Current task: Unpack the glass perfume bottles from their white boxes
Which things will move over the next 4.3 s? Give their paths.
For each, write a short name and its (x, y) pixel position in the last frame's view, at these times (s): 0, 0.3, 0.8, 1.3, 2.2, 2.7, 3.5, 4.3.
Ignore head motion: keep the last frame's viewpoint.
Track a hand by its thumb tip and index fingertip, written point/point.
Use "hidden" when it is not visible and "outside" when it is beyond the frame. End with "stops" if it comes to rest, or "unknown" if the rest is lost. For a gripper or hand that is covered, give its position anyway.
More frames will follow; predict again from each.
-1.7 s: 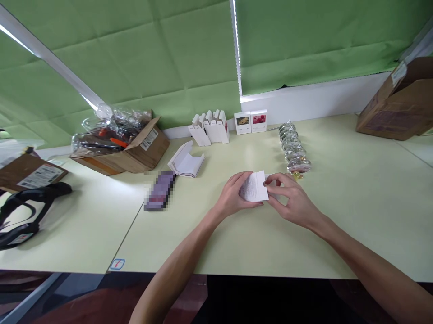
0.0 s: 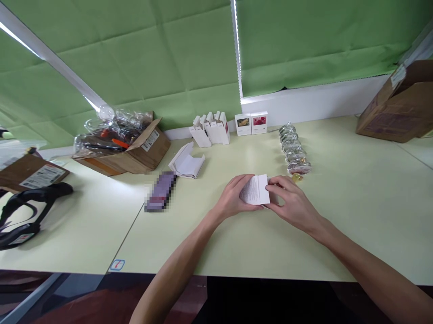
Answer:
white perfume box with yellow picture: (254, 191) (257, 195) (259, 199) (260, 200) (260, 200) (258, 199) (247, 193) (240, 190)
left hand: (262, 208)/(256, 177) (263, 212)/(259, 180) (264, 215)/(263, 185) (266, 218)/(264, 188) (266, 220)/(264, 190) (264, 219)/(265, 185) (251, 207)/(254, 183) (244, 202)/(247, 181)
right hand: (266, 197)/(263, 193) (267, 198)/(266, 201) (266, 205)/(269, 210) (265, 205)/(267, 210) (262, 206)/(268, 212) (261, 205)/(268, 209) (265, 195)/(262, 197) (273, 190)/(272, 194)

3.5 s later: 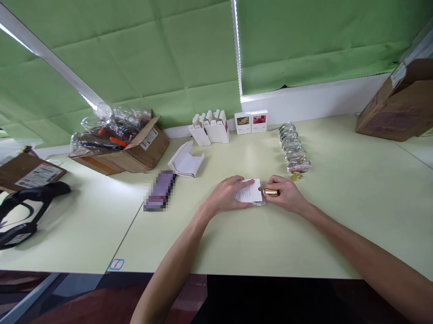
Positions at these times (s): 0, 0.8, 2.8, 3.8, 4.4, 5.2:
white perfume box with yellow picture: (248, 192) (240, 189) (220, 183) stops
round glass perfume bottle: hidden (261, 189) (260, 187) (258, 186) (254, 177) (262, 137)
gold perfume spray cap: (271, 192) (278, 189) (279, 164) (272, 184) (271, 181) (271, 174)
left hand: (251, 206)/(254, 182) (244, 201)/(247, 180) (259, 194)/(258, 185) (256, 191)/(255, 182) (252, 181)/(252, 174) (262, 138)/(261, 135)
right hand: (265, 193)/(263, 196) (273, 189)/(272, 193) (273, 169)/(276, 171) (276, 181)/(274, 182) (278, 182)/(275, 183) (280, 181)/(273, 182)

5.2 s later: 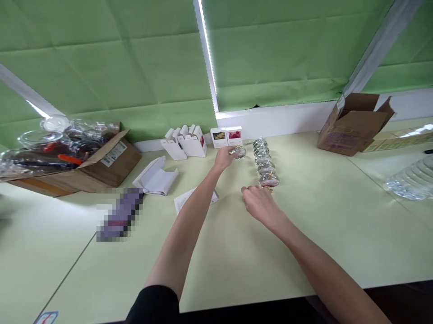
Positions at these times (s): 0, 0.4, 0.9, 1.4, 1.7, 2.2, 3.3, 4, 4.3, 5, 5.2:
gold perfume spray cap: (244, 190) (242, 188) (244, 178) (243, 165) (243, 158) stops
left hand: (237, 153)/(237, 150) (238, 152)/(231, 145) (223, 158)/(220, 155) (207, 166)/(206, 163) (204, 165)/(204, 162) stops
right hand: (251, 197)/(246, 199) (251, 197)/(244, 195) (244, 178)/(243, 178) (240, 158)/(239, 157) (240, 144)/(245, 145) (228, 149)/(230, 142) (222, 154)/(222, 152) (229, 165)/(231, 167) (230, 165)/(232, 167) (231, 164)/(232, 166) (227, 167)/(227, 168)

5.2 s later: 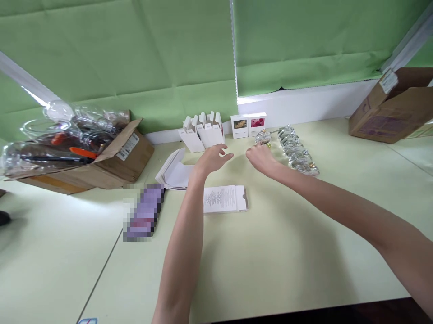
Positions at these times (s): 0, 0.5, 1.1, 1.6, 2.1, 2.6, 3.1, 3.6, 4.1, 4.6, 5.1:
white perfume box with yellow picture: (223, 199) (223, 199) (245, 198) (240, 196) (245, 201) (236, 206) stops
white folded cardboard insert: hidden hidden (257, 193) (257, 182) (272, 169) (254, 195) (230, 181) (179, 162) (169, 165) (178, 171) (178, 171)
left hand: (233, 155)/(227, 149) (241, 188)/(231, 167) (246, 208)/(242, 186) (247, 205)/(238, 182) (256, 211)/(238, 179) (238, 194)/(236, 208) (216, 180)/(218, 189) (166, 165)/(174, 171) (151, 169)/(151, 186) (165, 169)/(165, 165) (209, 184)/(205, 172)
right hand: (254, 157)/(252, 159) (266, 190)/(262, 195) (260, 197)/(261, 199) (269, 183)/(275, 192) (296, 160)/(295, 170) (286, 172)/(275, 190) (265, 197)/(259, 195) (271, 187)/(266, 187) (269, 188)/(264, 188) stops

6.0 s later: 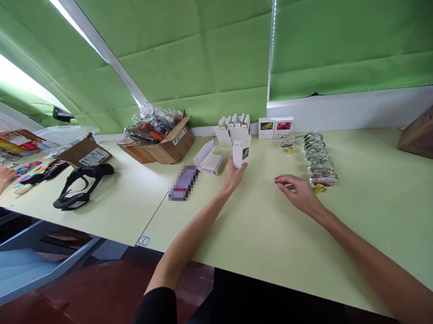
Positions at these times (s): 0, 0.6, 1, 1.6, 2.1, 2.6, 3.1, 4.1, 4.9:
white perfume box with yellow picture: (241, 153) (231, 138) (228, 138) (229, 141) stops
white perfume box with yellow picture: (266, 128) (266, 128) (266, 128) (266, 128) (269, 127) (270, 128) (266, 152) (269, 189) (267, 192)
left hand: (246, 163)/(243, 157) (236, 148)/(230, 144) (234, 146)/(222, 140) (261, 146)/(263, 142) (264, 134)/(265, 118) (265, 133)/(266, 127) (267, 156)/(262, 150) (278, 204)/(265, 177) (275, 201)/(275, 179)
right hand: (279, 183)/(275, 185) (277, 186)/(273, 188) (276, 187)/(273, 190) (276, 188)/(272, 190) (276, 189)/(271, 191) (276, 191)/(271, 193) (280, 184)/(275, 178) (271, 188)/(265, 193) (273, 195)/(266, 193)

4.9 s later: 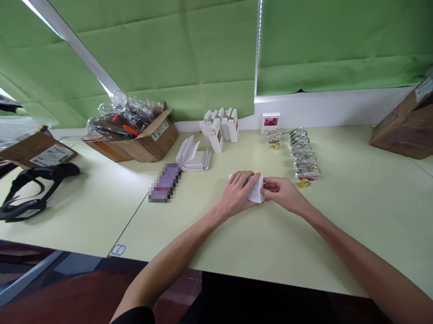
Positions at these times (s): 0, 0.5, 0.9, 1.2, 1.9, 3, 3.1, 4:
left hand: (263, 198)/(263, 175) (266, 195)/(261, 170) (263, 198)/(255, 168) (263, 198)/(256, 169) (262, 199)/(257, 171) (263, 203)/(260, 174) (264, 205)/(261, 175) (265, 211)/(261, 182)

